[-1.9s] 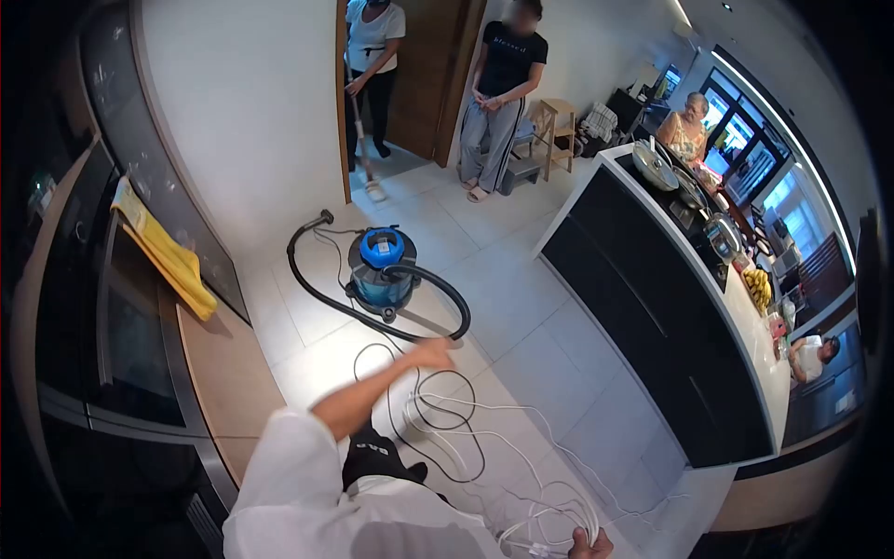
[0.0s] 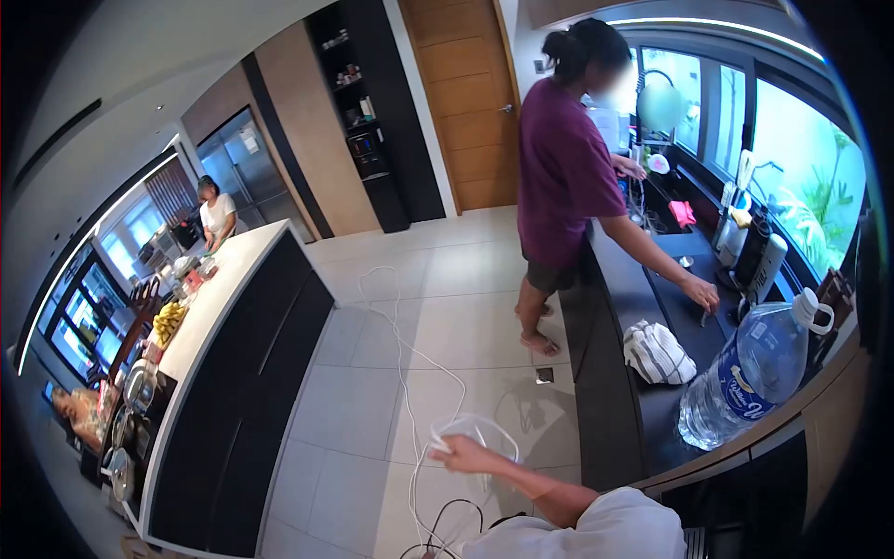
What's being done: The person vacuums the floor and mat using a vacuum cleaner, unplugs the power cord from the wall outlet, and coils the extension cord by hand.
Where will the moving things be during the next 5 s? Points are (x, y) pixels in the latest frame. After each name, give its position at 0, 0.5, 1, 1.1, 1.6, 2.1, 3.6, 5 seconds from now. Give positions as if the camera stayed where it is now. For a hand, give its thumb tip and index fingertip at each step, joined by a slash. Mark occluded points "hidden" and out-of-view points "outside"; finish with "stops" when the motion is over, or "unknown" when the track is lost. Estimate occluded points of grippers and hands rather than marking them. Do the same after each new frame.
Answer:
white extension cord: hidden (448, 499) (493, 361) (476, 377) (400, 424) (384, 331) (443, 144) (368, 143)

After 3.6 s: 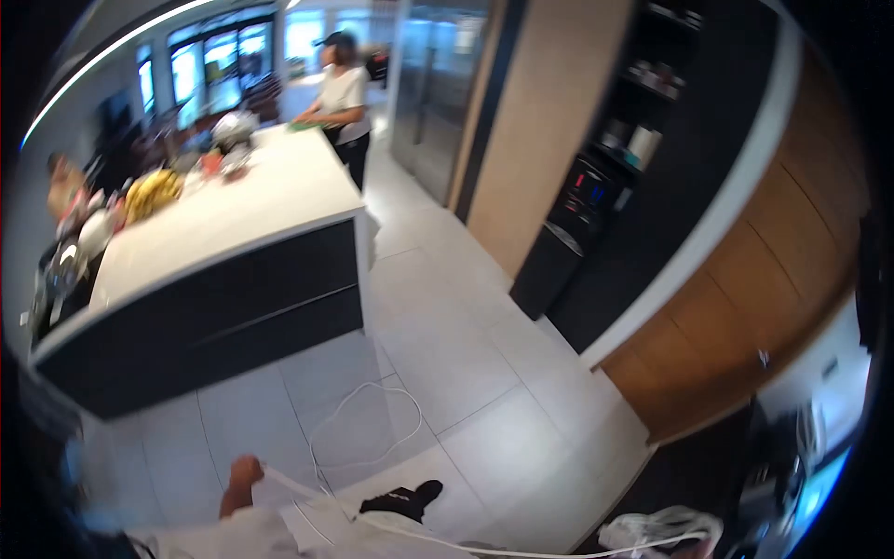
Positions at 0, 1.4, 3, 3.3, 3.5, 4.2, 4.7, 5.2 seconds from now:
white extension cord: (659, 535) (600, 215) hidden (475, 205) (476, 205) (454, 211) (414, 285) (287, 466)
left hand: (267, 472)/(263, 469) (464, 372)/(457, 375) unknown
right hand: (708, 535)/(700, 535) (644, 193)/(647, 195) unknown

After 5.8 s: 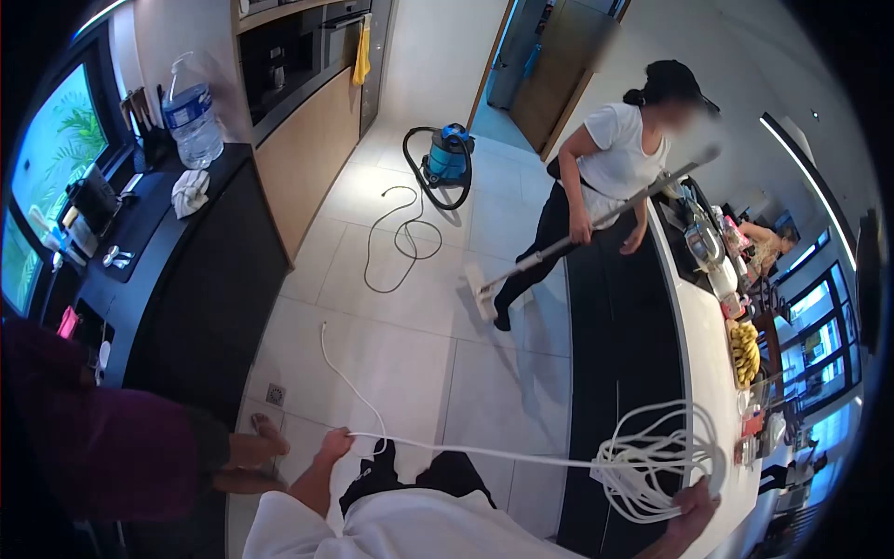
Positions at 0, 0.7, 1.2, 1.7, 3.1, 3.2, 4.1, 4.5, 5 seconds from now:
white extension cord: (657, 461) (476, 244) (509, 210) (530, 188) (506, 168) (501, 172) (495, 355) (487, 524) outside
left hand: (356, 438)/(352, 437) (491, 271)/(491, 271) unknown
right hand: (710, 476)/(701, 485) (496, 264)/(494, 260) unknown

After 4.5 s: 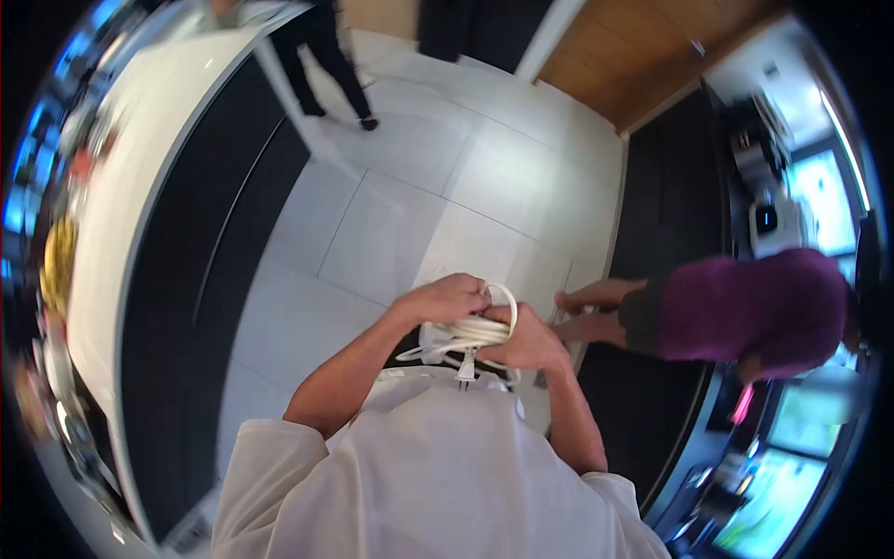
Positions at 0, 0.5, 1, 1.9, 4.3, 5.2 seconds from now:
white extension cord: (468, 333) (539, 122) (473, 23) outside outside (154, 2)
left hand: (482, 299)/(482, 303) (518, 100)/(509, 95) (473, 28)/(471, 37) outside (144, 36)/(143, 39) (132, 35)/(131, 36)
right hand: (483, 360)/(476, 335) (542, 126)/(537, 108) (492, 18)/(490, 11) outside outside outside

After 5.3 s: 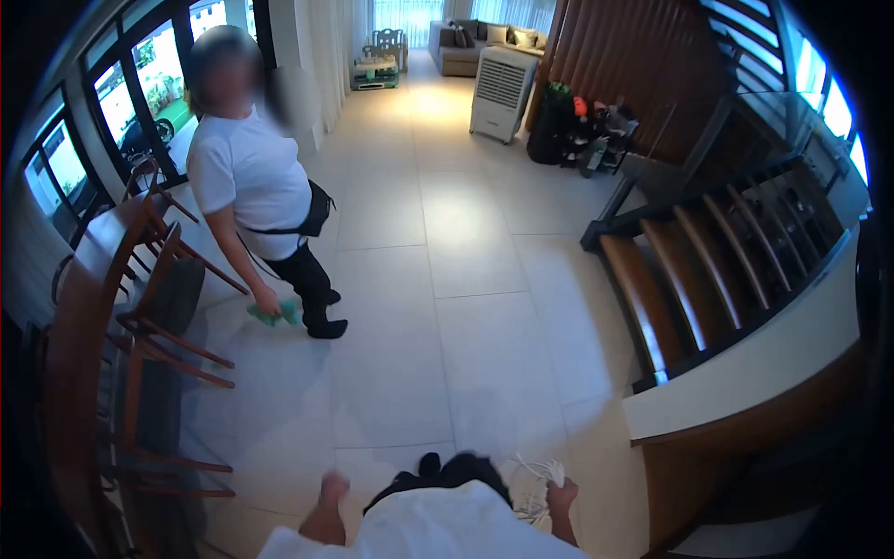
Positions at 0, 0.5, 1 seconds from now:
white extension cord: (539, 486) (510, 287) (460, 153)
left hand: (344, 481)/(340, 482) (384, 193)/(387, 196) (370, 133)/(370, 136)
right hand: (551, 488)/(554, 487) (515, 284)/(521, 285) (466, 149)/(469, 150)

